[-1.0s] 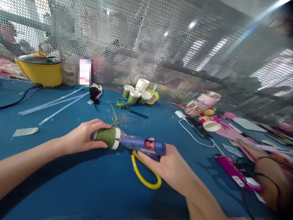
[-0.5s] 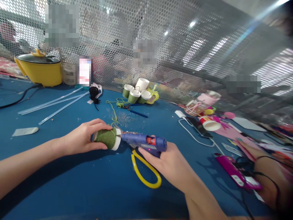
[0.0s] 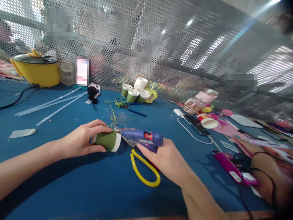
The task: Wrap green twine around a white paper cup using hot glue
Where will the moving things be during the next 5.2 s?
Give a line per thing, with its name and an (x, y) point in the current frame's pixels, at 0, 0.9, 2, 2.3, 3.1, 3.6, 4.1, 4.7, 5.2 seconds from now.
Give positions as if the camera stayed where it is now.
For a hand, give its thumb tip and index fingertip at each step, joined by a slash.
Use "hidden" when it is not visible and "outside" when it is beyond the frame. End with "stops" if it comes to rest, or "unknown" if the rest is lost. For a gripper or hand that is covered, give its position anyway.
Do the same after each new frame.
white paper cup wrapped in green twine: (108, 141) (108, 141) (108, 141) (108, 142) (108, 138) (110, 140) (111, 146) (112, 147) (113, 150)
blue hot glue gun: (145, 138) (146, 140) (146, 139) (144, 137) (146, 121) (143, 125) (151, 131) stops
loose green twine strand: (113, 114) (113, 114) (113, 114) (113, 114) (113, 114) (113, 114) (113, 118) (116, 121) (117, 122)
left hand: (105, 146)/(112, 131) (105, 146)/(112, 132) (104, 147)/(112, 133) (104, 148)/(113, 134) (104, 143)/(112, 130) (104, 145)/(114, 136) (105, 149)/(116, 142) (109, 156)/(115, 135) (109, 160)/(117, 138)
right hand: (138, 143)/(135, 142) (139, 144)/(136, 145) (139, 144)/(137, 144) (138, 142)/(137, 143) (145, 124)/(147, 131) (145, 125)/(145, 129) (109, 131)/(110, 130) (126, 121)/(128, 121) (124, 124)/(124, 124)

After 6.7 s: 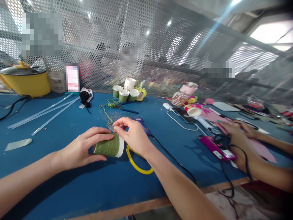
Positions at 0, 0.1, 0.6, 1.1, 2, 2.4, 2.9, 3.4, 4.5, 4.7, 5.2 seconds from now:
white paper cup wrapped in green twine: (110, 146) (110, 146) (110, 145) (104, 131) (107, 144) (111, 157) (106, 139) (104, 136) (102, 135) (103, 135) (100, 131)
blue hot glue gun: (142, 125) (142, 125) (142, 125) (142, 125) (142, 125) (142, 125) (138, 123) (139, 115) (137, 133) (135, 131) (139, 104)
loose green twine strand: (110, 120) (110, 120) (110, 120) (107, 116) (108, 119) (106, 121) (105, 113) stops
left hand: (106, 155)/(113, 137) (106, 155)/(113, 137) (107, 155)/(112, 135) (104, 142)/(104, 121) (106, 151)/(110, 131) (109, 166)/(117, 144) (106, 147)/(108, 130) (104, 143)/(106, 128) (102, 142)/(105, 127) (101, 141)/(104, 126) (100, 138)/(103, 123)
right hand: (115, 128)/(113, 128) (115, 127)/(113, 127) (116, 125)/(115, 127) (113, 126)/(115, 131) (118, 124)/(115, 124) (112, 131)/(106, 130) (141, 128)/(144, 127) (136, 125)/(138, 126) (132, 139)/(132, 142) (130, 137)/(131, 140) (133, 112)/(132, 115)

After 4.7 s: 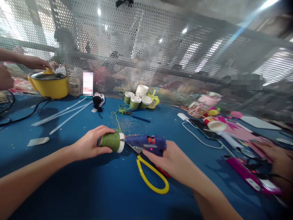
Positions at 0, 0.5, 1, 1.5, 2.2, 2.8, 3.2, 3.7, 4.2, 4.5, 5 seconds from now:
blue hot glue gun: (148, 143) (156, 114) (148, 135) (147, 136) (146, 142) (145, 144) (145, 142) (145, 139) (146, 140) (145, 140) (145, 144)
right hand: (142, 148)/(143, 151) (147, 122)/(146, 124) (140, 141)/(146, 149) (138, 142)/(143, 149) (139, 148)/(137, 149) (139, 150)/(137, 150) (139, 148)/(135, 144) (138, 145)/(140, 149) (139, 146)/(142, 151) (138, 146)/(140, 149) (140, 149)/(137, 149)

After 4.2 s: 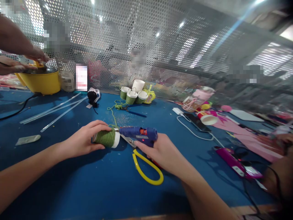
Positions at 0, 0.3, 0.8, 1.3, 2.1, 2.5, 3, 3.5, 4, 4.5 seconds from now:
white paper cup wrapped in green twine: (108, 138) (108, 138) (106, 135) (107, 136) (106, 134) (105, 134) (109, 136) (112, 138) (114, 141) (119, 142)
blue hot glue gun: (141, 134) (141, 134) (141, 138) (142, 137) (141, 137) (142, 137) (143, 133) (154, 120) (149, 122) (159, 128)
left hand: (105, 143)/(111, 131) (105, 144)/(111, 131) (106, 142)/(109, 128) (106, 142)/(110, 128) (107, 141)/(109, 127) (107, 138)/(106, 124) (107, 143)/(111, 129) (107, 144)/(114, 132) (110, 147)/(117, 134) (112, 148)/(124, 139)
right hand: (135, 140)/(138, 145) (134, 140)/(136, 143) (136, 144)/(133, 143) (137, 143)/(135, 144) (135, 143)/(133, 141) (136, 143)/(133, 143) (135, 138)/(135, 142) (145, 129)/(152, 133) (147, 122)/(151, 127) (126, 120)/(125, 133)

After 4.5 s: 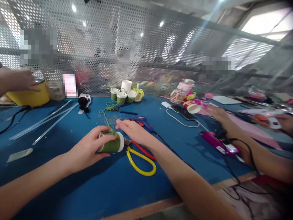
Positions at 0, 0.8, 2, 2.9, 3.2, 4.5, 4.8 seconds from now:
white paper cup wrapped in green twine: (111, 142) (112, 147) (114, 155) (115, 153) (114, 151) (106, 136) (108, 142)
loose green twine strand: (106, 120) (113, 122) (114, 122) (112, 123) (111, 123) (106, 120) (108, 122)
left hand: (106, 149)/(116, 138) (111, 154)/(112, 136) (113, 161)/(114, 145) (113, 164)/(114, 141) (113, 163)/(114, 141) (107, 141)/(106, 129) (109, 147)/(109, 133)
right hand: (115, 120)/(117, 133) (120, 123)/(122, 126) (121, 123)/(124, 126) (118, 130)/(120, 133) (118, 131)/(119, 134) (117, 128)/(118, 133) (119, 130)/(116, 130)

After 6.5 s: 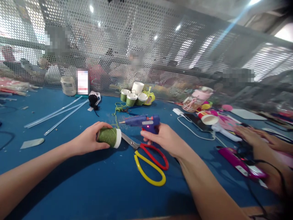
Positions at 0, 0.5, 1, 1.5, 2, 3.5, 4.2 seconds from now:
blue hot glue gun: (145, 122) (142, 135) (142, 139) (143, 138) stops
right hand: (141, 132)/(143, 131) (135, 142)/(136, 147) (137, 145)/(136, 146) (138, 142)/(139, 146) (138, 144)/(138, 146) (137, 140)/(139, 146) (137, 142)/(136, 144)

